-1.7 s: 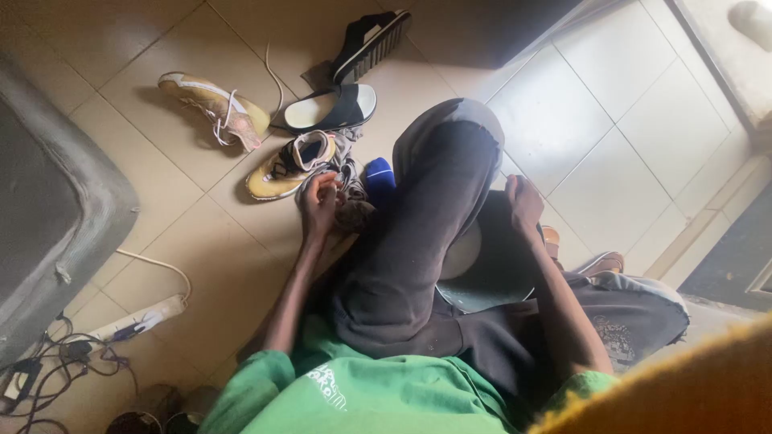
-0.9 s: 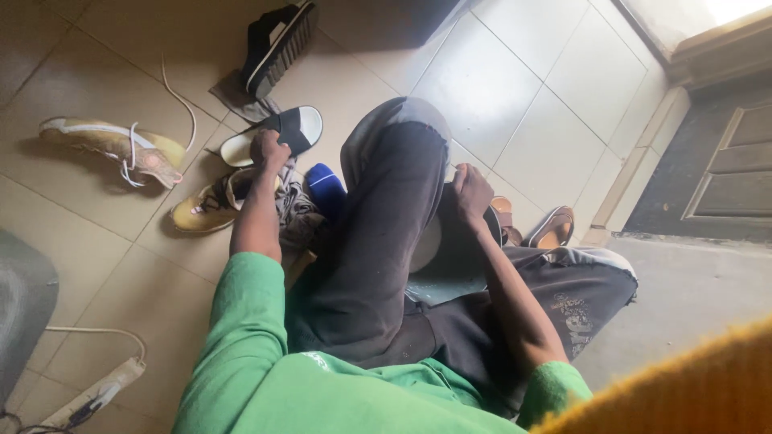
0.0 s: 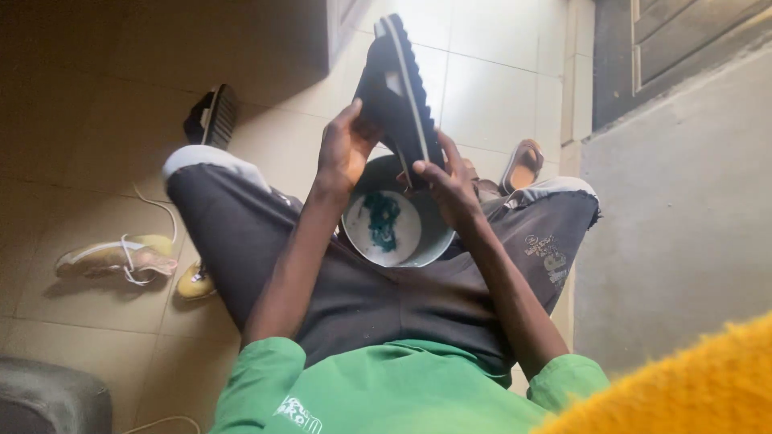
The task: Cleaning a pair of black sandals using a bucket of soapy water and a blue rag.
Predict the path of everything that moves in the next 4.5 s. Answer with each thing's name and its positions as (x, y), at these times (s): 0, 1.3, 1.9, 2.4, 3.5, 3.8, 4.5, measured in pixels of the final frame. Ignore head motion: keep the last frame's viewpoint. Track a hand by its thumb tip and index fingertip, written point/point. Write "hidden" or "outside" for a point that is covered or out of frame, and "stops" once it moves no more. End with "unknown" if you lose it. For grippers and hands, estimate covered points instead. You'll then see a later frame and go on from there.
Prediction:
black cross-strap sandal with white footbed: (399, 102) (391, 118) (413, 126) (438, 130) (388, 152) (397, 144) (411, 127)
left hand: (356, 101)/(370, 98) (376, 139)/(379, 131) (400, 157)/(370, 126) (380, 142)/(363, 110) (371, 139)/(363, 130) (378, 137)/(368, 125) (374, 176)/(378, 114)
right hand: (417, 168)/(429, 125) (408, 169)/(414, 150) (403, 175)/(418, 150) (468, 153)/(440, 145) (396, 167)/(413, 138) (410, 161)/(419, 139) (427, 166)/(441, 127)

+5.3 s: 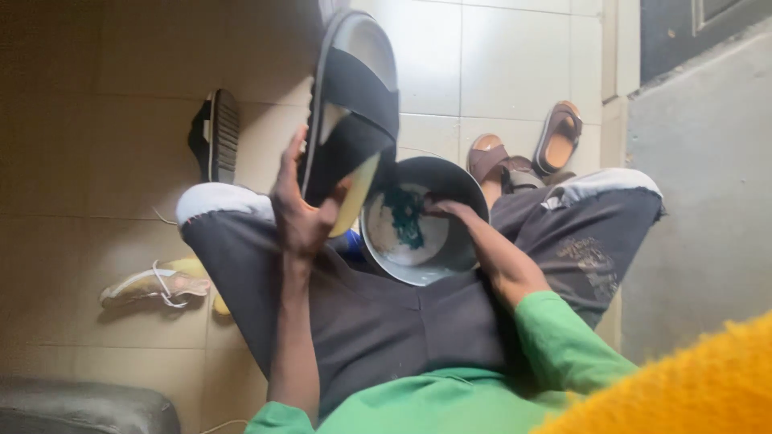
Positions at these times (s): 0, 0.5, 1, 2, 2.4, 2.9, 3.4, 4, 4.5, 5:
black cross-strap sandal with white footbed: (351, 121) (398, 137) (397, 154) (372, 169) (371, 166) (385, 163) (379, 171) (377, 171) (386, 170) (364, 163)
blue rag: (405, 218) (396, 247) (388, 272) (396, 333) (423, 331) (401, 327) (416, 319) (432, 340) (419, 334) (452, 381)
left hand: (345, 180)/(298, 127) (368, 202)/(351, 130) (373, 208)/(348, 147) (362, 209)/(327, 160) (362, 207)/(329, 159) (360, 213)/(339, 157) (358, 217)/(337, 165) (359, 215)/(334, 162) (357, 213)/(343, 154) (355, 200)/(322, 154)
right hand: (390, 196)/(378, 178) (363, 213)/(358, 198) (380, 256)/(384, 241) (415, 249)/(420, 230) (431, 225)/(431, 211) (430, 230)/(425, 221) (426, 226)/(421, 219) (432, 229)/(426, 218) (418, 202)/(410, 189) (447, 219)/(439, 206)

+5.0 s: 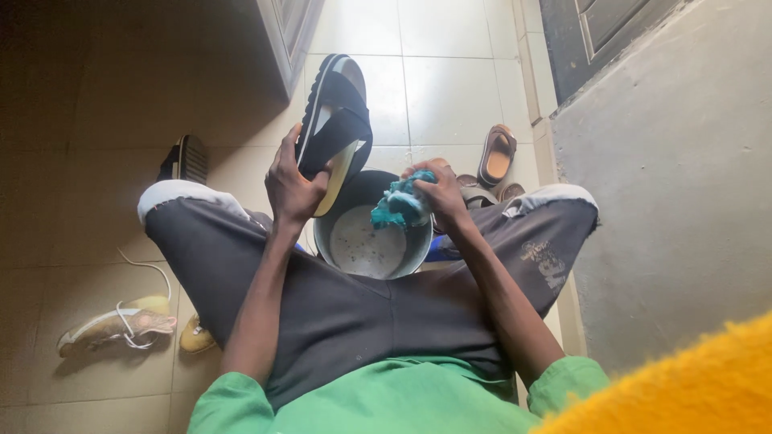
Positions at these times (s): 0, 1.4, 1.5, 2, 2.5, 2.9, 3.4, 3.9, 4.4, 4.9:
black cross-strap sandal with white footbed: (334, 130) (343, 140) (342, 142) (343, 149) (345, 147) (345, 148) (343, 146) (337, 150) stops
blue rag: (403, 201) hidden hidden (370, 262) (373, 252) (381, 258) (375, 258) (383, 260) (380, 260) (376, 261)
left hand: (328, 165)/(297, 123) (331, 167)/(308, 141) (329, 168)/(307, 144) (332, 171)/(310, 150) (336, 169)/(312, 147) (335, 169)/(311, 149) (333, 167)/(308, 148) (328, 168)/(304, 153) stops
right hand: (413, 185)/(406, 176) (376, 269)/(383, 268) (379, 269)/(383, 269) (368, 273)/(379, 271) (367, 242)/(372, 245) (377, 247)/(373, 240) (372, 242)/(369, 247) (375, 254)/(374, 255) (374, 254)/(372, 255) (369, 258)/(365, 262)

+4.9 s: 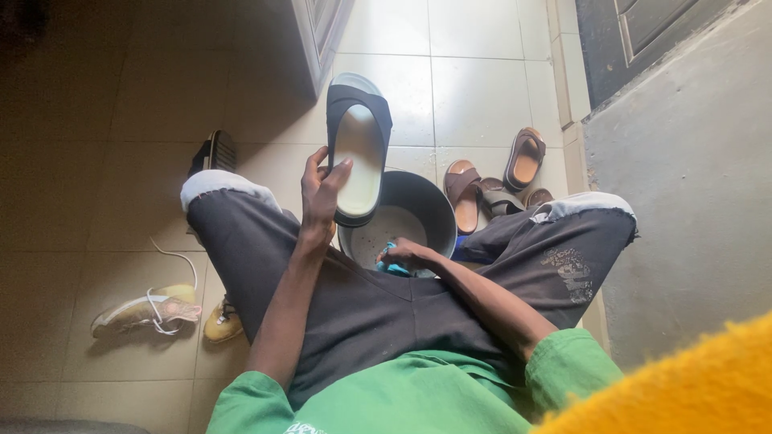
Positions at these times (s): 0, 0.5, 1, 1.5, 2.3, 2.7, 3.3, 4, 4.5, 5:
black cross-strap sandal with white footbed: (357, 148) (358, 147) (356, 148) (353, 147) (345, 118) (339, 115) (322, 113) (353, 161) (373, 181) (373, 171)
blue rag: (391, 260) (388, 254) (393, 259) (386, 259) (384, 247) (388, 244) (409, 211) (403, 194) (394, 193) (392, 192)
left hand: (348, 163)/(324, 151) (349, 161)/(326, 149) (346, 163)/(325, 150) (344, 162)/(322, 149) (316, 153)/(341, 153) (311, 151)/(342, 145) (316, 154)/(348, 146) (349, 166)/(365, 173) (369, 184)/(377, 194) (364, 178)/(381, 188)
right hand: (384, 257)/(379, 261) (383, 248)/(377, 249) (380, 257)/(389, 262) (387, 269)/(395, 265) (380, 257)/(390, 257) (377, 238)/(388, 245) (401, 186)/(401, 198) (395, 180)/(393, 166) (395, 166)/(396, 175) (388, 170)/(390, 170)

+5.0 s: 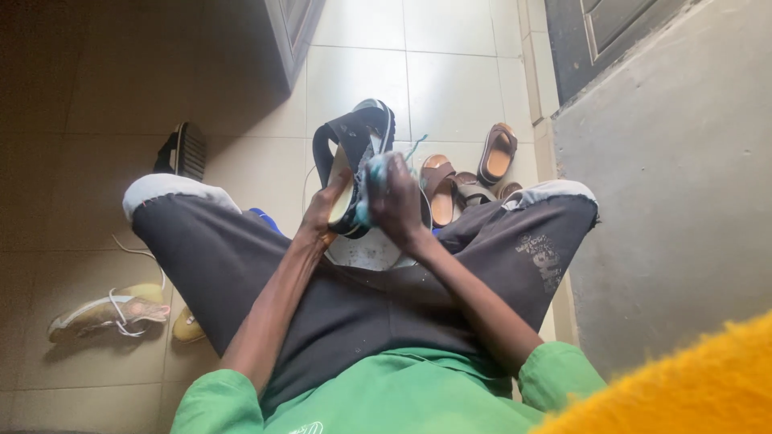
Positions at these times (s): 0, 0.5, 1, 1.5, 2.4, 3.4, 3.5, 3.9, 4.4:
black cross-strap sandal with white footbed: (355, 165) (355, 165) (337, 141) (333, 145) (340, 152) (350, 156) (365, 164) (374, 174) (352, 163)
blue rag: (375, 188) (397, 146) (392, 201) (395, 200) (386, 181) (384, 173) (408, 149) (438, 133) (455, 157)
left hand: (345, 174)/(362, 183) (345, 176)/(361, 188) (326, 154)/(352, 155) (322, 161)/(347, 157) (334, 169)/(346, 177) (343, 167)/(361, 177) (355, 181)/(369, 188) (364, 190)/(376, 196) (344, 175)/(363, 179)
right hand: (370, 165)/(372, 165) (394, 129)/(400, 121) (385, 184)/(391, 191) (396, 175)/(391, 179) (372, 195)/(386, 168) (372, 181)/(378, 166) (398, 155)/(404, 141) (424, 134)/(435, 123) (491, 151)/(448, 129)

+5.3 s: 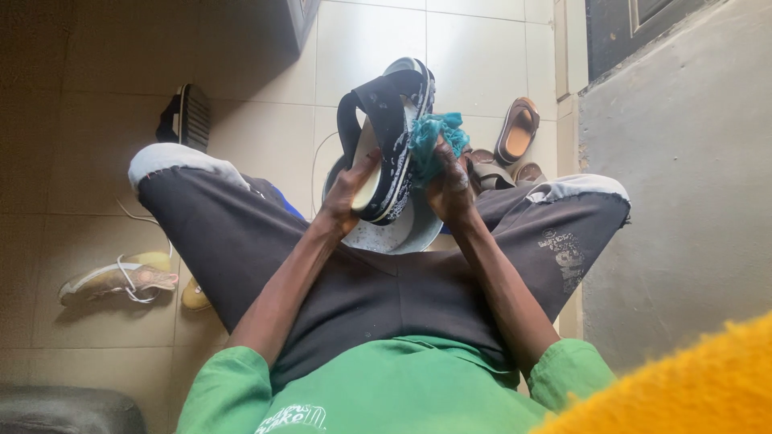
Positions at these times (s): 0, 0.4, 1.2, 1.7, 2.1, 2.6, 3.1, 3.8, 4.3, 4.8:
black cross-strap sandal with white footbed: (388, 141) (377, 135) (347, 133) (395, 159) (361, 135) (388, 153) (356, 131) (403, 162) (371, 139) (363, 131)
blue rag: (435, 142) (434, 151) (389, 159) (461, 90) (376, 189) (448, 94) (377, 191) (479, 101) (405, 166) (422, 165)
left hand: (374, 155)/(394, 160) (370, 154)/(381, 160) (341, 142)/(357, 141) (384, 167)/(398, 174) (350, 150)/(366, 160) (379, 168)/(390, 176) (346, 147)/(364, 153) (392, 177)/(400, 184) (363, 153)/(380, 160) (359, 155)/(369, 150)
right hand: (439, 142)/(421, 127) (425, 149)/(425, 125) (373, 180)/(372, 156) (443, 97)/(448, 86) (370, 204)/(370, 182) (431, 103)/(436, 92) (366, 206)/(368, 185) (463, 106)/(469, 99) (390, 174)/(397, 159) (410, 161)/(408, 156)

